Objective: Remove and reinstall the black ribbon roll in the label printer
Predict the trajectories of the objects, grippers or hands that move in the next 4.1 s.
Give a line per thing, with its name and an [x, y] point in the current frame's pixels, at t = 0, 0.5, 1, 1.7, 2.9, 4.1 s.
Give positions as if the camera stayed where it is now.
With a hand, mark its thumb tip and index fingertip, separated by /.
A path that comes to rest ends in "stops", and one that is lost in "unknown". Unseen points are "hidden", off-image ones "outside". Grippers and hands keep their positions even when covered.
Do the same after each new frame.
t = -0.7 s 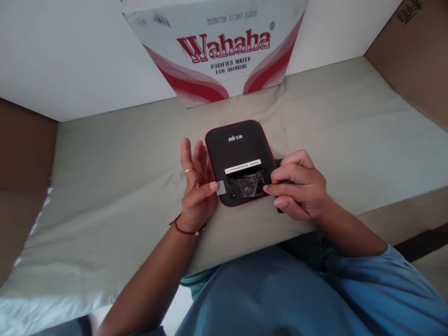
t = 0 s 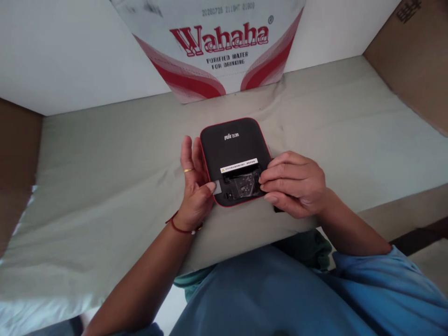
black and red label printer with hinged lid: [235, 161] [230, 154] [229, 152] [234, 153] [229, 152] [229, 153]
black ribbon roll with white core: [243, 184] [237, 163] [238, 163] [306, 169] [302, 194] [302, 194]
black ribbon roll with white core: [273, 196] [273, 196] [273, 196] [273, 196] [232, 156] [236, 166]
left hand: [220, 187]/[187, 138] [217, 188]/[199, 143] [216, 187]/[203, 142] [214, 185]/[205, 142] [217, 186]/[205, 141] [212, 191]/[187, 156]
right hand: [262, 200]/[262, 199] [243, 148]/[242, 156] [236, 154]/[237, 156] [296, 152]/[289, 152] [231, 146]/[234, 149] [259, 201]/[240, 187]

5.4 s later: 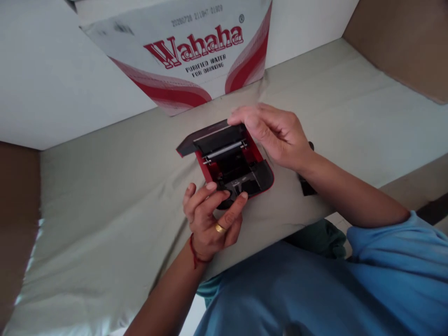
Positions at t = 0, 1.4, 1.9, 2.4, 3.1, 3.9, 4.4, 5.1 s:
black and red label printer with hinged lid: [230, 164] [228, 159] [219, 154] [219, 153] [224, 155] [219, 156] [218, 156] [213, 156]
black ribbon roll with white core: [308, 183] [308, 183] [308, 183] [308, 183] [308, 183] [247, 172] [226, 168] [215, 164]
black ribbon roll with white core: [232, 171] [232, 171] [226, 166] [225, 162] [288, 188] stops
left hand: [230, 206]/[249, 199] [214, 192]/[178, 149] [208, 194]/[193, 149] [210, 194]/[195, 149] [210, 192]/[197, 149] [210, 194]/[195, 150] stops
right hand: [240, 119]/[221, 132] [257, 200]/[251, 193] [230, 146]/[228, 156] [224, 157]/[221, 155] [285, 142]/[277, 136] unknown

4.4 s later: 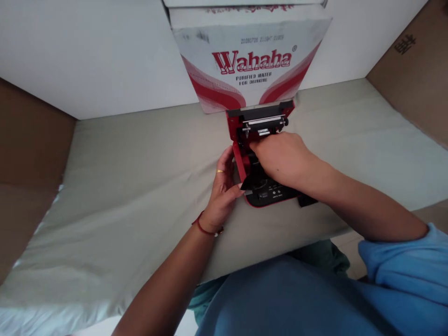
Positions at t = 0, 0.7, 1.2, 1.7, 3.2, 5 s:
black and red label printer with hinged lid: [261, 155] [259, 154] [265, 152] [260, 154] [269, 161] [264, 153]
black ribbon roll with white core: [258, 168] [258, 162] [264, 163] [264, 163] [264, 163] [333, 171]
left hand: [245, 190]/[234, 147] [245, 188]/[234, 147] [257, 212]/[260, 188] [258, 202]/[275, 196] [244, 191]/[223, 151] [248, 185]/[234, 147]
right hand: [248, 151]/[250, 155] [264, 185]/[250, 180] [287, 222]/[273, 208] [300, 98]/[273, 84] [299, 213]/[278, 197] [340, 163]/[331, 155]

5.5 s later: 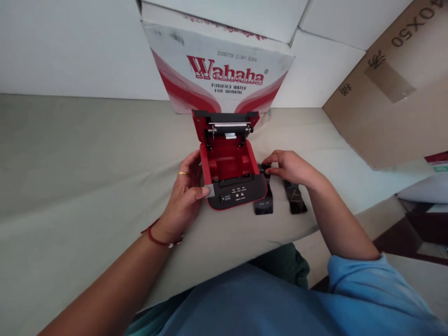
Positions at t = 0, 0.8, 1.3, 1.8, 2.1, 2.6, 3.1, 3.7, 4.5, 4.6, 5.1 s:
black ribbon roll with white core: [264, 182] [243, 165] [234, 166] [229, 168] stops
left hand: [210, 188]/[202, 150] [212, 188]/[203, 150] [214, 188]/[205, 149] [214, 188]/[204, 149] [207, 186]/[197, 153] [228, 214]/[243, 205] [223, 210]/[242, 204] [221, 209]/[221, 185] [214, 189]/[190, 147] [215, 188]/[194, 149] [214, 188]/[200, 151]
right hand: [266, 170]/[259, 166] [246, 168]/[240, 163] [233, 155]/[229, 154] [234, 180]/[223, 177] [253, 214]/[233, 203] [252, 221]/[235, 209] [248, 97]/[229, 111] [254, 173]/[235, 167] [258, 206]/[242, 201] [258, 191]/[245, 196] [234, 159]/[228, 159]

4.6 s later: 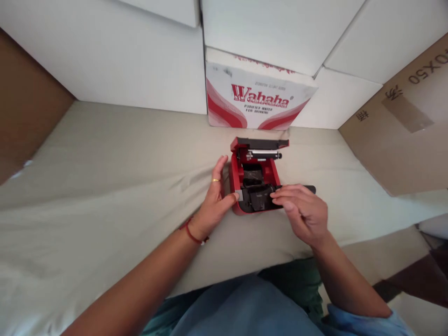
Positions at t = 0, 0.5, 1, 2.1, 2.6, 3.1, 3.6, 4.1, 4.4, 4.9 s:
black and red label printer with hinged lid: [256, 177] [256, 171] [257, 171] [256, 170] [255, 170] [254, 170] [255, 170] [255, 168] [257, 169] [256, 177]
black ribbon roll with white core: [309, 190] hidden hidden [343, 205] [254, 177] stops
black ribbon roll with white core: [253, 176] [250, 175] [314, 179] [297, 193] stops
left hand: [240, 194]/[226, 159] [238, 195]/[231, 161] [238, 193]/[231, 160] [237, 193]/[232, 160] [239, 194]/[233, 161] [240, 194]/[232, 161] [233, 193]/[228, 167] [251, 211]/[269, 204] [249, 213]/[276, 207] [244, 214]/[262, 199]
right hand: [282, 201]/[269, 204] [257, 170]/[251, 170] [311, 188]/[316, 178] [347, 212]/[332, 199] [261, 172]/[256, 168] [253, 170]/[245, 160] [277, 218]/[265, 206] [304, 157]/[291, 139] [293, 130]/[268, 130] [285, 182]/[266, 182]

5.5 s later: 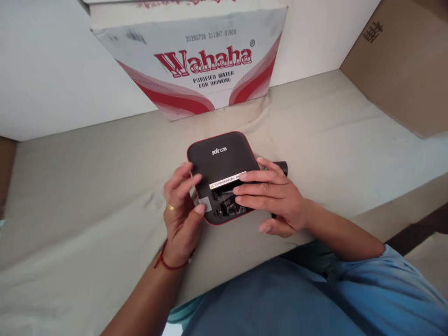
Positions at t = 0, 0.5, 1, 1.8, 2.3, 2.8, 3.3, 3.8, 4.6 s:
black and red label printer with hinged lid: [223, 175] [225, 178] [220, 165] [226, 164] [223, 166] [227, 168] [227, 166] [227, 166] [224, 170]
black ribbon roll with white core: [227, 202] [227, 202] [226, 177] [246, 168] [303, 171] [307, 196] stops
black ribbon roll with white core: [280, 169] [280, 169] [280, 169] [280, 169] [280, 169] [283, 186] [228, 175] [229, 176] [223, 175]
left hand: [202, 205]/[197, 177] [211, 202]/[176, 154] [211, 202]/[193, 157] [213, 198]/[196, 156] [210, 199]/[195, 156] [213, 196]/[197, 156] [214, 194]/[199, 156] [215, 195]/[200, 156] [209, 193]/[185, 162]
right hand: [256, 233]/[230, 209] [254, 217]/[239, 213] [231, 170]/[230, 175] [246, 180]/[237, 165] [293, 156]/[287, 155] [293, 178]/[286, 172] [242, 164]/[237, 158] [229, 158]/[225, 153] [251, 226]/[232, 213]

